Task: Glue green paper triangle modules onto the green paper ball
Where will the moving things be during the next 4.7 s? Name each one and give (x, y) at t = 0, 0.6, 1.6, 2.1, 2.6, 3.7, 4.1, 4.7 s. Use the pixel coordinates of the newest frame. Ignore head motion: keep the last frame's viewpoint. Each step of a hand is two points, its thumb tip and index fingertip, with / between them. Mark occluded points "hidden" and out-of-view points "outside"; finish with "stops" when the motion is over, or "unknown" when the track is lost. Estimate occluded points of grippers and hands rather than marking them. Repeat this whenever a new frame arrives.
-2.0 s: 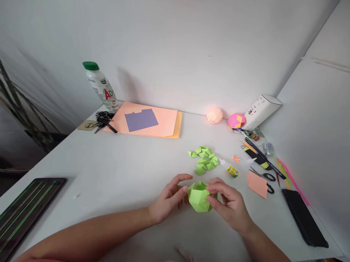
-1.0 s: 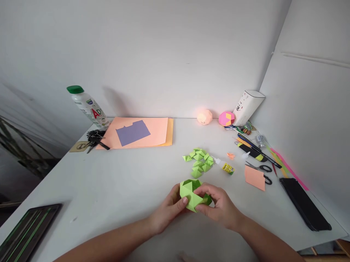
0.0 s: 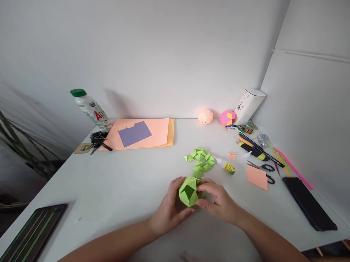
green paper ball, half-built: (190, 191) (192, 191) (198, 195) (194, 190) (192, 189) (192, 189) (197, 188) (200, 189)
glue bottle with yellow label: (227, 167) (227, 167) (227, 167) (227, 167) (227, 167) (227, 167) (232, 163) (238, 158)
left hand: (192, 209)/(186, 179) (192, 217)/(184, 176) (194, 217)/(191, 182) (192, 208)/(191, 196) (189, 205)/(189, 199) (190, 208)/(192, 209) (190, 197)/(190, 201) (190, 194)/(191, 198)
right hand: (197, 202)/(194, 194) (206, 202)/(201, 211) (211, 186)/(201, 190) (198, 204)/(200, 206) (199, 198)/(197, 201) (199, 196)/(198, 199) (220, 172)/(216, 167) (232, 158)/(240, 150)

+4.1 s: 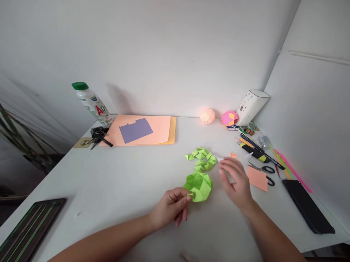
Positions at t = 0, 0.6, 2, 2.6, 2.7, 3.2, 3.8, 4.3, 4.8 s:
green paper ball, half-built: (198, 187) (201, 188) (198, 198) (197, 192) stops
glue bottle with yellow label: (233, 163) (240, 159) (217, 177) (220, 207) (219, 211) (216, 212) (213, 214) (221, 187) (216, 199)
left hand: (191, 196)/(190, 200) (191, 193)/(192, 197) (190, 212)/(196, 213) (188, 200)/(192, 204) (188, 200)/(193, 204) stops
right hand: (222, 173)/(218, 167) (234, 159)/(242, 151) (218, 178)/(216, 171) (222, 216)/(221, 198) (218, 220)/(218, 201) (215, 224)/(214, 204) (210, 229)/(211, 205) (221, 191)/(221, 179) (215, 204)/(216, 193)

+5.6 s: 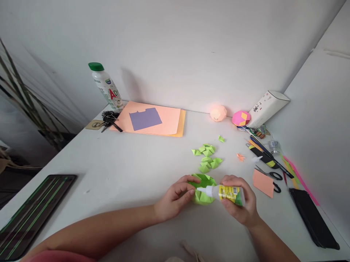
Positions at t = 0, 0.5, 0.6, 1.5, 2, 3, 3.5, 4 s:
glue bottle with yellow label: (226, 193) (232, 163) (233, 163) (231, 166) (237, 166) stops
left hand: (193, 191)/(197, 197) (193, 191)/(195, 199) (193, 192)/(195, 200) (192, 193)/(196, 196) (193, 197)/(198, 198) (193, 199)/(197, 203) stops
right hand: (224, 197)/(226, 187) (230, 163)/(240, 172) (229, 165)/(240, 172) (230, 168)/(235, 174) (206, 197)/(201, 192) (207, 200)/(207, 203) stops

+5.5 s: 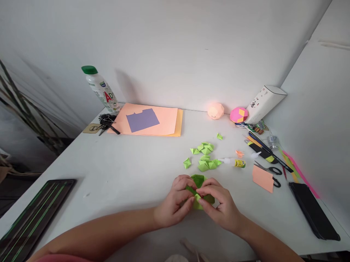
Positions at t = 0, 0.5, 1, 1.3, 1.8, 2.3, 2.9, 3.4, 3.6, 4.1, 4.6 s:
green paper ball, half-built: (199, 191) (202, 185) (199, 182) (196, 178) (191, 184) (190, 185) (194, 189) (198, 194) stops
left hand: (193, 198)/(196, 204) (191, 190)/(194, 171) (189, 179)/(197, 171) (188, 174)/(199, 169) (179, 165)/(200, 176) (180, 165)/(202, 179) (186, 182)/(195, 170) (192, 199)/(198, 173) (194, 202)/(194, 170) (191, 199)/(195, 174) (189, 191)/(195, 170)
right hand: (202, 199)/(196, 195) (214, 181)/(212, 176) (212, 186)/(209, 177) (205, 193)/(203, 192) (220, 191)/(214, 191) (213, 187)/(208, 187) (208, 185)/(209, 180) (209, 182)/(207, 177) (209, 187)/(207, 186) (202, 204)/(204, 205) (210, 184)/(198, 183)

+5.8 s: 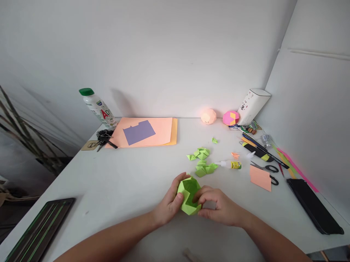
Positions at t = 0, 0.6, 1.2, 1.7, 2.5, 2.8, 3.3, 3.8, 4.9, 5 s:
green paper ball, half-built: (190, 196) (190, 188) (192, 192) (191, 194) (188, 188) (186, 185) (187, 185) (189, 189) (189, 181) (189, 180)
green paper triangle module: hidden hidden hidden hidden hidden (209, 172) (210, 168) (210, 181) (204, 185) (203, 185)
left hand: (181, 192)/(186, 174) (191, 206)/(184, 171) (192, 213)/(186, 173) (193, 214)/(189, 176) (189, 197)/(186, 170) (184, 189)/(183, 169) (185, 190)/(184, 169) (189, 199)/(187, 172) unknown
right hand: (199, 215)/(198, 211) (201, 203)/(198, 198) (196, 213)/(194, 207) (199, 212)/(192, 205) (211, 174)/(208, 166) (211, 174)/(207, 171) (213, 172)/(214, 174) (208, 184)/(215, 183) (209, 184)/(205, 182) (208, 186)/(206, 182)

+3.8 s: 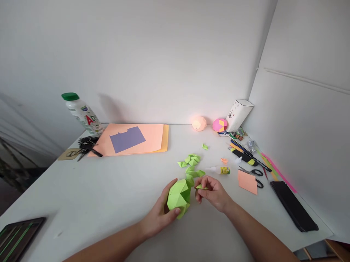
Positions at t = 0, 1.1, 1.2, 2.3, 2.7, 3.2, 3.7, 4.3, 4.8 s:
green paper ball, half-built: (179, 197) (179, 188) stops
glue bottle with yellow label: (221, 170) (221, 170) (221, 170) (221, 170) (214, 169) (223, 167) (211, 196) (200, 218) (198, 221)
green paper triangle module: (200, 187) (194, 191) (193, 191) (188, 223) (192, 228) (190, 221) (188, 219) stops
right hand: (198, 190)/(205, 189) (199, 191)/(195, 188) (198, 192)/(196, 189) (187, 230)/(192, 223) (220, 173)/(213, 166) (219, 167)/(224, 160) (218, 204)/(214, 190) (202, 230)/(200, 214) (200, 240)/(198, 218)

